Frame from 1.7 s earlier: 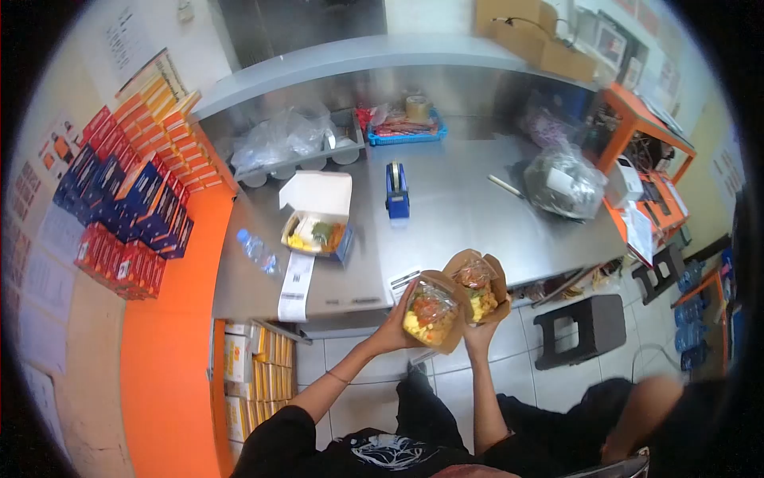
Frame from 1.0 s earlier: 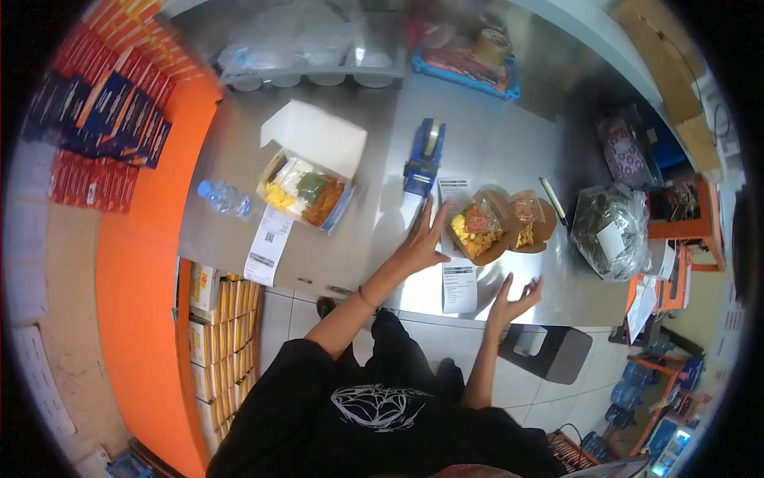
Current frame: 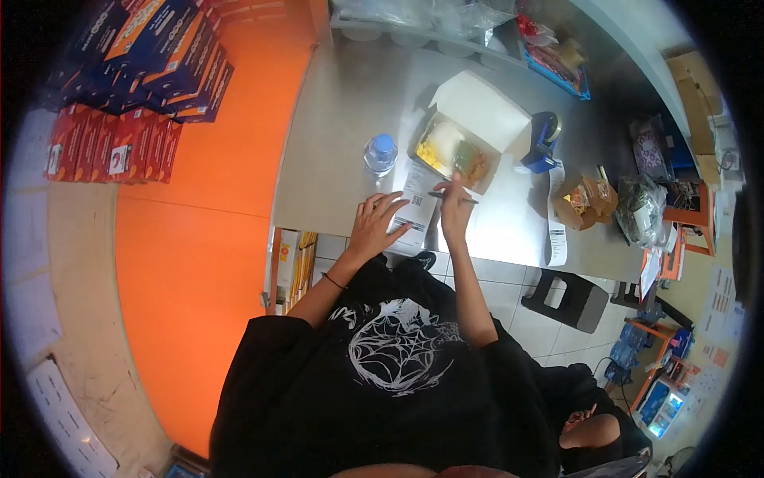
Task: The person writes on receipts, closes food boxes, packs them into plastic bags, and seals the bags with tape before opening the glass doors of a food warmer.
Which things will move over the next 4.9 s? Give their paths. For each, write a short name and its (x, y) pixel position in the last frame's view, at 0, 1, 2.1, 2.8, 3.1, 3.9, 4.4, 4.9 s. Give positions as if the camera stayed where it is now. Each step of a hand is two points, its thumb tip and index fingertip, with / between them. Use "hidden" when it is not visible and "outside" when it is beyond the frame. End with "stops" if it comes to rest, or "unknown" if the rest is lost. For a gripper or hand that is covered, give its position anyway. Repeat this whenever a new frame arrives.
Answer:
small water bottle with blue cap: (380, 157) (351, 140) stops
black pen: (454, 197) (387, 170) stops
left hand: (409, 227)/(406, 201) (371, 162)/(343, 144) (442, 163)/(449, 133) (443, 168)/(445, 150) (448, 168)/(451, 152) (445, 16)/(435, 10) (455, 23)/(455, 13) (451, 25)/(454, 18)
right hand: (453, 178)/(438, 190) (498, 163)/(519, 155) (500, 172)/(511, 151) (497, 184)/(495, 175) (496, 184)/(495, 167) (443, 11)/(449, 13) (465, 28)/(465, 21) (461, 13)/(458, 11)

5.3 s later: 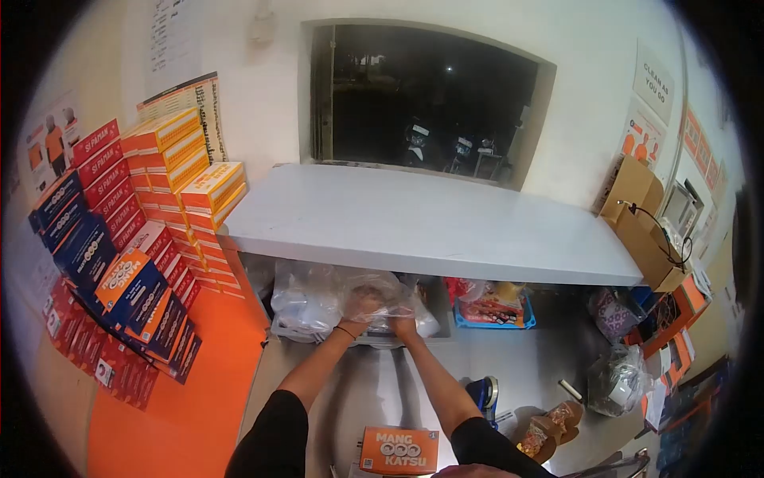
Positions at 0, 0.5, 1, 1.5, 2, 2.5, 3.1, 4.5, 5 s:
clear plastic bag: hidden (389, 316) (413, 398) (457, 445) outside outside outside outside (464, 473)
left hand: (382, 308)/(383, 298) (380, 332)/(382, 319) (395, 338)/(396, 318) (432, 458)/(439, 432) (411, 463)/(419, 456) (441, 475)/(448, 455) outside outside (406, 477)/(404, 465)
right hand: (385, 312)/(386, 305) (364, 328)/(368, 314) (467, 397)/(463, 395) (513, 444)/(509, 434) outside/(478, 470) outside outside/(566, 465) outside (507, 477)/(531, 458)

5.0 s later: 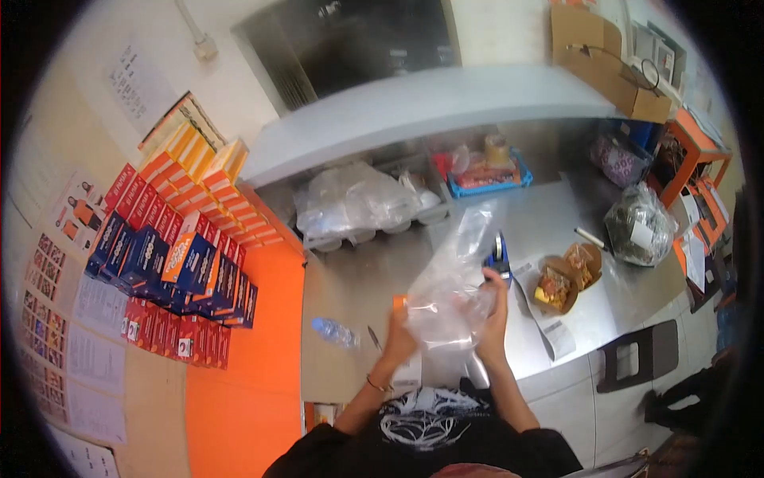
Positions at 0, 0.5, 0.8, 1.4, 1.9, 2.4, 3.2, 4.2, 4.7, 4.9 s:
orange Mang Katsu food box: (430, 313) (430, 313) (430, 313) (430, 313) (430, 313) (430, 313) (499, 277) (477, 261) (462, 303) (451, 308)
clear plastic bag: (451, 293) (422, 310) (422, 283) (417, 291) (415, 303) (402, 348) (382, 293) (453, 280) (458, 319) (461, 316)
left hand: (406, 308)/(397, 292) (377, 300)/(376, 303) (377, 298)/(376, 302) (372, 301)/(350, 281) (354, 308)/(362, 312) (360, 350)/(369, 338) (344, 246)/(350, 232) (393, 363)/(394, 355) (417, 270)/(419, 261) (422, 285)/(428, 281)
right hand: (496, 296)/(513, 271) (504, 271)/(511, 265) (477, 274)/(481, 276) (476, 285)/(483, 270) (483, 286)/(479, 264) (449, 297)/(443, 267) (512, 265)/(498, 257) (497, 273)/(491, 252) (485, 293)/(470, 286) (482, 287)/(471, 284)

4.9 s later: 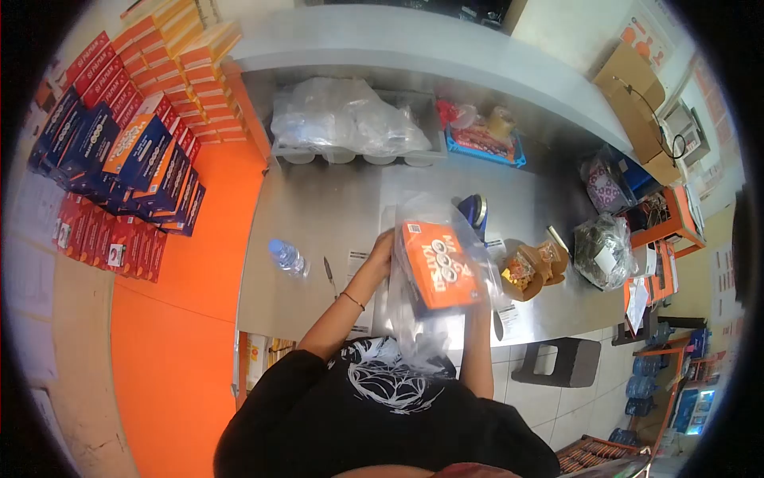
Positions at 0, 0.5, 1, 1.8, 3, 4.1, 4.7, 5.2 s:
orange Mang Katsu food box: (437, 265) (400, 272) stops
clear plastic bag: (439, 275) (410, 236) (421, 208) (428, 209) (431, 216) (417, 267) (404, 258) (400, 262)
wrapped plastic cutlery: hidden hidden hidden hidden (528, 124) (503, 274) hidden hidden
left hand: (403, 230)/(408, 227) (400, 287)/(412, 281) (406, 145)/(405, 141) (393, 218)/(393, 203) (447, 160)/(440, 144) (389, 226)/(398, 168) (403, 279)/(402, 243) (415, 264)/(414, 247)
right hand: (475, 254)/(460, 246) (418, 277)/(428, 253) (481, 260)/(478, 243) (424, 131)/(425, 132) (508, 137)/(506, 126) (508, 310)/(523, 280) (404, 244)/(408, 236) (405, 294)/(409, 279)

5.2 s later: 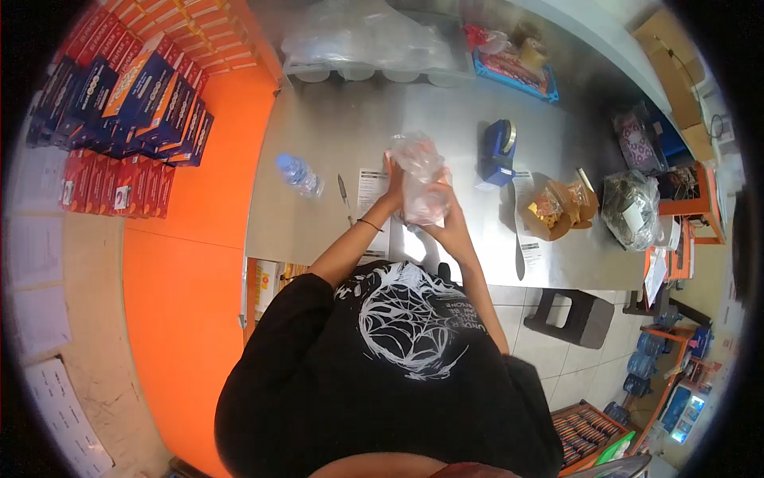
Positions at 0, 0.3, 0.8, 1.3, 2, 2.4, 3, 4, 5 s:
orange Mang Katsu food box: (420, 189) (420, 189) (420, 189) (420, 189) (420, 189) (420, 189) (420, 189) (420, 189) (507, 132)
small water bottle with blue cap: (300, 176) (300, 176) (284, 174) (319, 198) (425, 154) (469, 176) (551, 227) (551, 227) hidden
clear plastic bag: (420, 179) (427, 194) (428, 200) (418, 198) (414, 177) (424, 183) (433, 184) (449, 191) (541, 146)
left hand: (437, 183)/(436, 165) (435, 179)/(431, 156) (427, 215)/(431, 188) (438, 225)/(440, 200) (415, 108)/(426, 104) (411, 97)/(421, 86) (407, 209)/(403, 194) (447, 160)/(435, 148) (523, 142)/(522, 133)
right hand: (424, 214)/(430, 197) (508, 182)/(519, 180) (277, 173)/(269, 153) (311, 218)/(289, 193) (395, 166)/(444, 142) (393, 218)/(403, 211) (439, 244)/(476, 197) (421, 221)/(427, 203) (487, 185)/(463, 169)

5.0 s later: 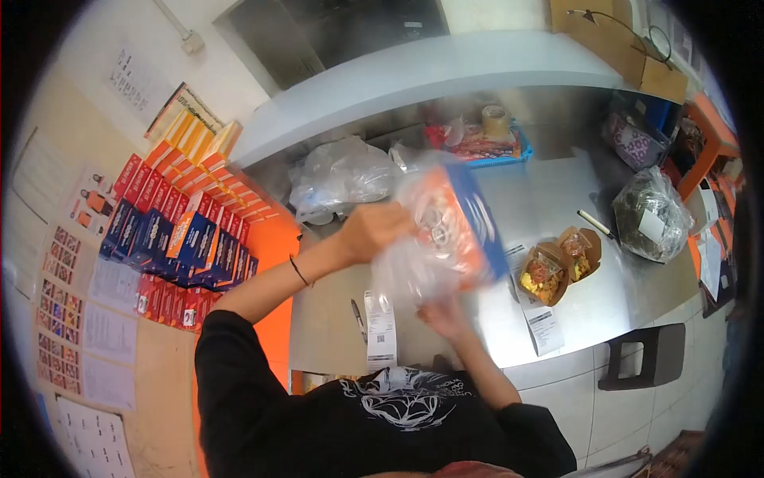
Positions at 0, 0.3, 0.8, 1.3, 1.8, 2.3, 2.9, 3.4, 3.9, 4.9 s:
orange Mang Katsu food box: (454, 225) (391, 307) (388, 308) (439, 307) stops
clear plastic bag: (436, 237) (402, 283) (385, 281) (426, 274) (426, 272) (430, 276) (418, 268) (417, 280) (418, 293) (425, 295)
small gold twist tie: hidden hidden hidden hidden hidden hidden (416, 164) (430, 280) (425, 284) (427, 302)
left hand: (415, 243)/(411, 235) (393, 249)/(387, 233) (390, 271)/(397, 260) (433, 284)/(434, 265) (433, 283)/(434, 270) (433, 290)/(434, 275) (425, 274)/(424, 265) (428, 284)/(431, 284) (432, 294)/(433, 291) (418, 302)/(413, 292)
right hand: (442, 282)/(422, 274) (414, 300)/(407, 297) (405, 209)/(391, 217) (419, 188)/(422, 185) (412, 178)/(414, 178) (417, 187)/(418, 182) (421, 166)/(425, 164) (436, 279)/(436, 280) (436, 281)/(436, 271) (440, 301)/(438, 295)

